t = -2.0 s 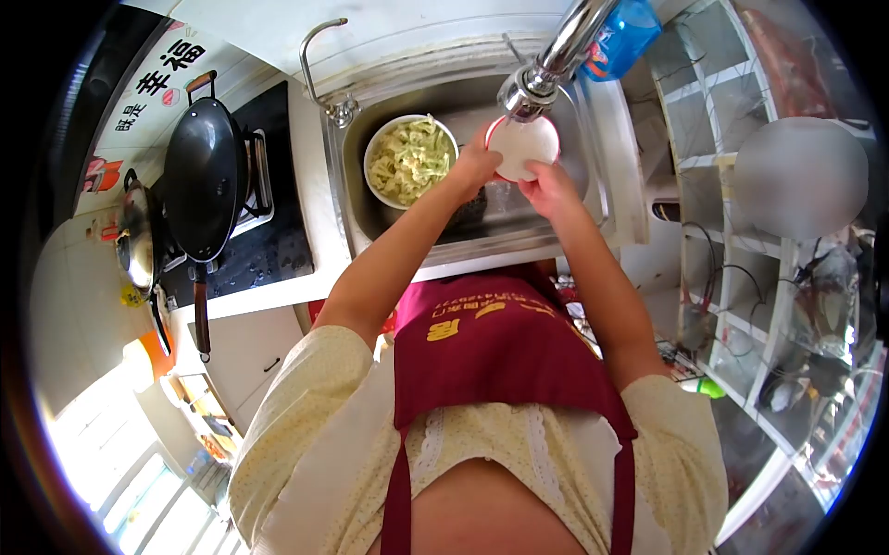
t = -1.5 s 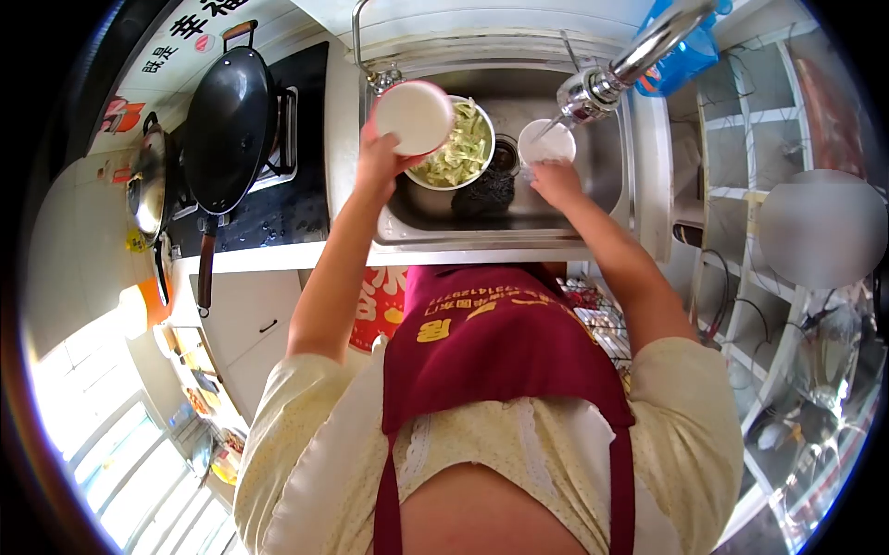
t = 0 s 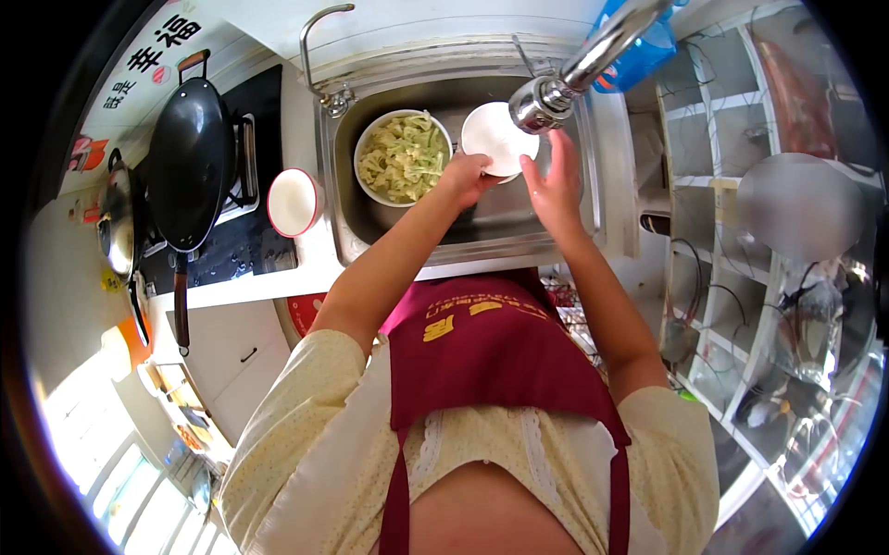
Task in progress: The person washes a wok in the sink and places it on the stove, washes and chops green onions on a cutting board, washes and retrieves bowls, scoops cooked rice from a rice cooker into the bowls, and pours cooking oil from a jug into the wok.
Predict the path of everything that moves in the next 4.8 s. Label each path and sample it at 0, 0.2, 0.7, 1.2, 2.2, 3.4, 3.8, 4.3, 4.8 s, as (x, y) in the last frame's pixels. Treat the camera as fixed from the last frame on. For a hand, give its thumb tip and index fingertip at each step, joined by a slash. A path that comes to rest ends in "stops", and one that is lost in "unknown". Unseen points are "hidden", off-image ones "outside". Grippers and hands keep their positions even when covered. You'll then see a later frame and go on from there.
plain white bowl: (499, 139) (508, 148) (503, 136) (319, 152) (280, 203) (280, 203) (280, 203) (280, 203) (292, 201)
cream bowl with yellow band: hidden hidden (483, 168) (483, 168) (451, 141) (507, 130) (403, 144) (322, 269) (287, 425)
left hand: (491, 155)/(491, 140) (511, 145)/(512, 145) (473, 135)/(483, 104) (289, 174)/(276, 147) (346, 189)/(345, 188) (492, 143)/(481, 137) (374, 151)/(369, 114) (306, 290)/(272, 269) (292, 447)/(266, 443)
right hand: (530, 158)/(553, 126) (536, 160)/(542, 124) (510, 146)/(507, 135) (475, 116)/(463, 109) (477, 145)/(483, 116) (510, 155)/(506, 141) (488, 94)/(490, 80) (407, 106)/(417, 111) (316, 206)/(320, 211)

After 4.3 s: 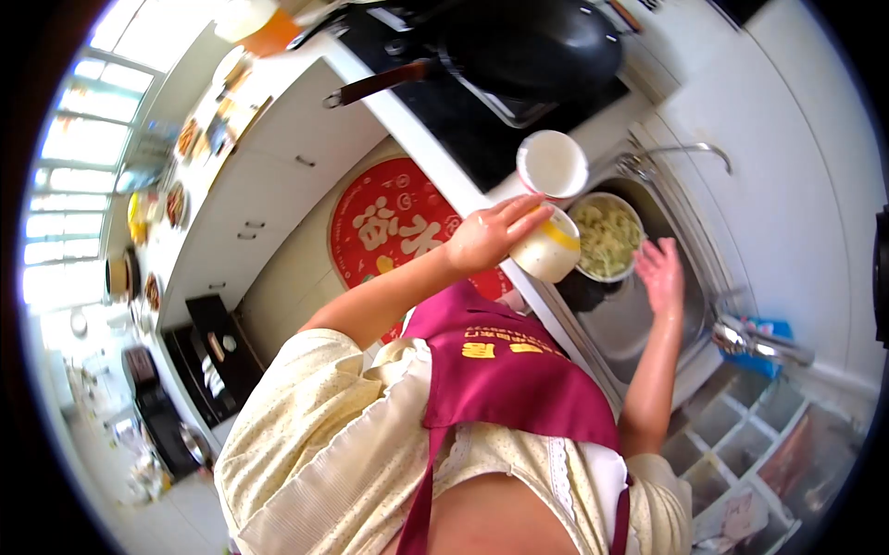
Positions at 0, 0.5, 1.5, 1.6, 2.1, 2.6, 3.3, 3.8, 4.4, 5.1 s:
red-rimmed white bowl: (549, 171) (550, 178) (184, 298) (185, 304) (165, 353) (163, 382) (163, 391) (163, 391) hidden hidden
plain white bowl: (553, 162) (553, 171) (178, 298) (180, 303) (160, 353) (158, 382) (158, 392) (158, 392) hidden hidden
cream bowl with yellow band: (546, 244) (304, 256) (200, 298) (195, 309) (179, 349) (174, 379) (175, 389) (175, 389) hidden hidden
black dish drawer: (222, 354) (222, 354) (222, 354) (222, 354) (222, 354) (222, 354) (217, 353) (218, 363) (210, 372) (210, 372)
white cabinet door: hidden (208, 288) (208, 288) (208, 288) (208, 288) (208, 288) (208, 288) (200, 298) (219, 300) (191, 354)
left hand: (521, 237)/(549, 206) (285, 275)/(271, 243) (170, 319)/(178, 302) (175, 326)/(181, 310) (164, 371)/(169, 357) (162, 395)/(165, 386) (209, 358)/(216, 352) (204, 371)/(207, 365) (182, 341)/(188, 345) (195, 373)/(192, 374)
right hand: (673, 242)/(660, 241) (558, 196)/(549, 198) (177, 286)/(178, 280) (180, 292)/(183, 288) (153, 348)/(161, 344) (158, 379)/(162, 378) (175, 332)/(180, 333) (200, 293)/(205, 292) (231, 333)/(235, 332) (210, 281)/(215, 280)

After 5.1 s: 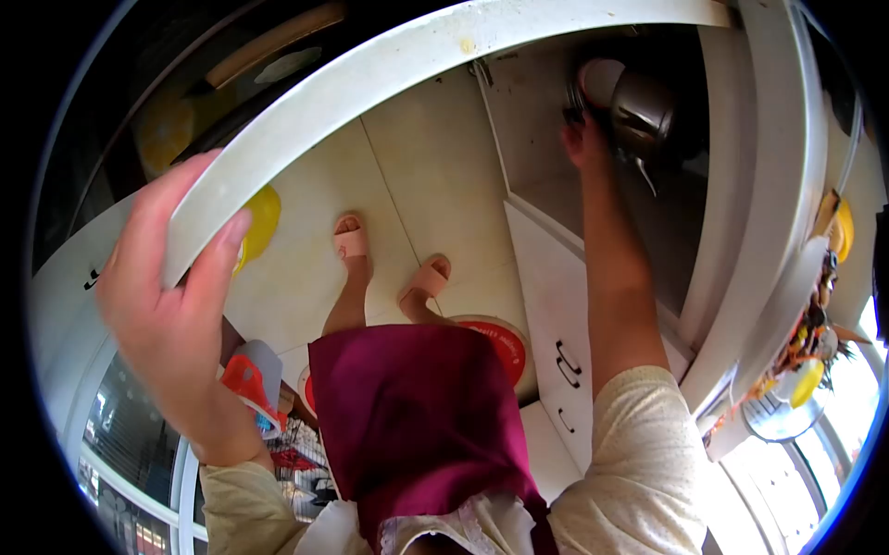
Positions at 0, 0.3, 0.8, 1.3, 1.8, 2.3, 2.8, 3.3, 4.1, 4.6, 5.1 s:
white cabinet door: (403, 69) (424, 70) (459, 117) (471, 138) (451, 98) hidden hidden hidden hidden hidden hidden
red-rimmed white bowl: (600, 80) hidden hidden hidden hidden (562, 121) (478, 141) (447, 228) (454, 238) (454, 260) (446, 351)
stack of red-rimmed white bowls: hidden hidden hidden hidden hidden (601, 82) (601, 82) (595, 84) (593, 100) (591, 111) (576, 131)
left hand: (228, 221)/(208, 166) (212, 246)/(198, 190) (211, 238)/(199, 188) (222, 237)/(199, 200) (194, 227)/(177, 174) (511, 183)/(472, 135) (457, 159)/(448, 126) (428, 248)/(425, 212) (421, 231)/(423, 203) (428, 265)/(431, 229) (415, 322)/(413, 279)
right hand: (587, 111)/(577, 113) (601, 87)/(591, 85) (606, 97)/(599, 93) (616, 88)/(609, 83) (616, 102)/(604, 99) (576, 123)/(566, 105) (580, 92)/(568, 96) (606, 106)/(598, 120) (608, 95)/(602, 98) (604, 123)/(593, 129) (586, 147)/(584, 130)

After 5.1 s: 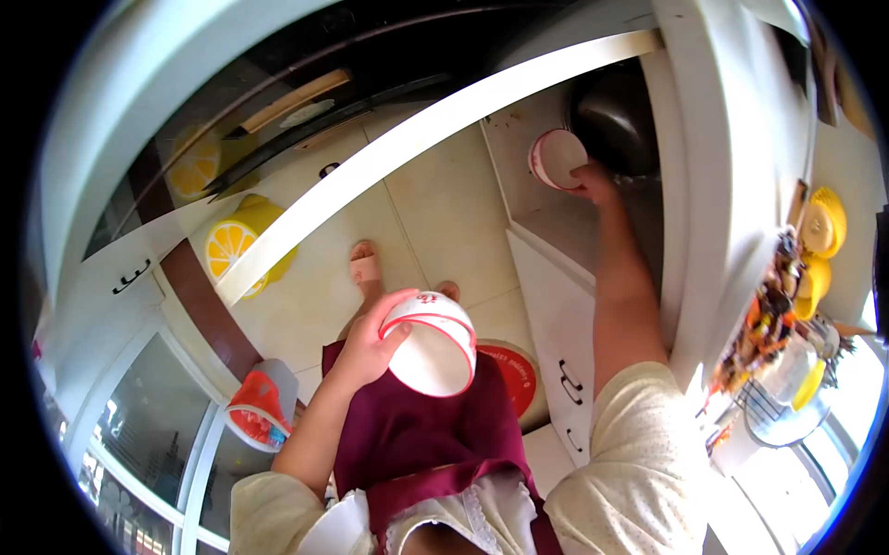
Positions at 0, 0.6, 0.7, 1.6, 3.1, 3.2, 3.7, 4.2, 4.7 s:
black dish drawer: (289, 111) (289, 111) (289, 111) (289, 111) (363, 218) (377, 233) stops
red-rimmed white bowl: (429, 345) (328, 380) (375, 388) outside (195, 352) (223, 364) (455, 175) (452, 176) (419, 190)
stack of red-rimmed white bowls: (558, 160) (542, 411) (544, 451) outside (176, 358) (195, 386) (490, 134) (491, 164) (465, 159)
left hand: (409, 326)/(408, 290) (291, 354)/(301, 287) (346, 386)/(357, 332) (348, 534)/(370, 459) (149, 312)/(176, 266) (194, 290)/(230, 250) (487, 87)/(502, 128) (491, 138)/(480, 134) (425, 206)/(429, 153)
right hand: (571, 173)/(570, 158) (557, 399)/(553, 368) (561, 435)/(562, 404) outside/(543, 553) (332, 440)/(377, 330) (282, 482)/(320, 352) (500, 198)/(533, 128) (413, 212)/(437, 154) (488, 162)/(508, 142)

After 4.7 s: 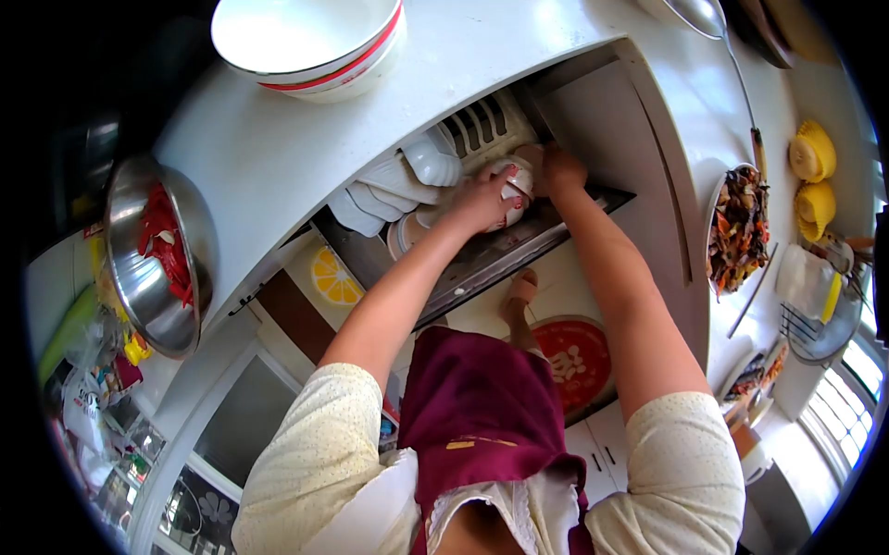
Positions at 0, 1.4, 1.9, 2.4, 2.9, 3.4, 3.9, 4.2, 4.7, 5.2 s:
red-rimmed white bowl: (507, 191) (577, 511) outside outside outside outside outside outside outside outside
stack of red-rimmed white bowls: (529, 166) (520, 193) stops
left hand: (513, 201)/(508, 167) (598, 489)/(595, 478) outside outside outside outside outside outside outside outside
right hand: (544, 166)/(554, 149) (585, 518)/(592, 504) outside outside outside outside outside outside outside outside

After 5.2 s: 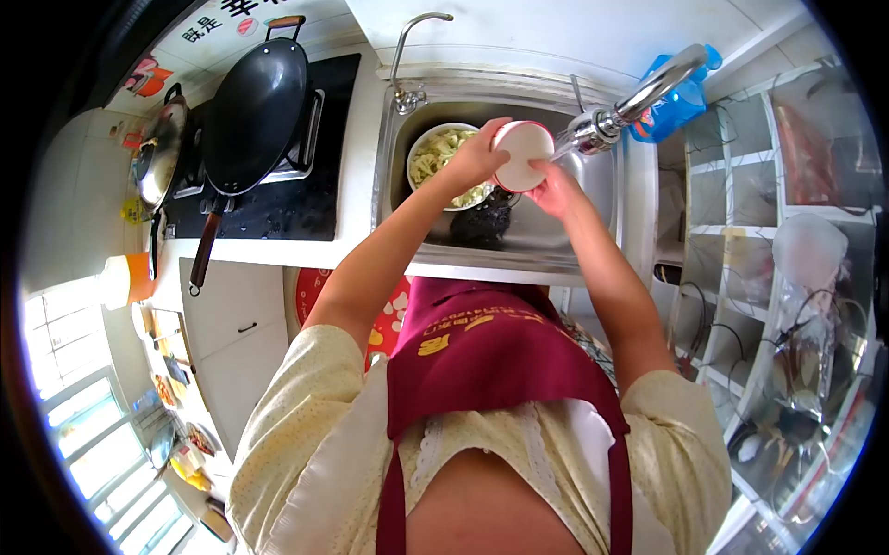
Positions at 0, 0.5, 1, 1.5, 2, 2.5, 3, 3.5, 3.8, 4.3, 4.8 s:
red-rimmed white bowl: (522, 155) (431, 153) (276, 336) (249, 463) (243, 478) (222, 469) (222, 467) (221, 458) (222, 477) stops
left hand: (507, 155)/(511, 124) (413, 171)/(425, 135) (303, 319)/(281, 309) (258, 457)/(241, 452) (363, 520)/(371, 512) (325, 490)/(330, 480) (334, 498)/(334, 487) (339, 490)/(340, 482) (345, 515)/(347, 507) (338, 530)/(338, 521) (341, 529)/(340, 520)
right hand: (531, 158)/(523, 149) (574, 79)/(573, 69) (520, 191)/(521, 183) (262, 413)/(251, 398) (244, 472)/(249, 467) (222, 462)/(229, 465) (224, 460)/(230, 463) (224, 453)/(229, 454) (225, 473)/(230, 471) (264, 527)/(269, 525) (231, 526)/(232, 524)

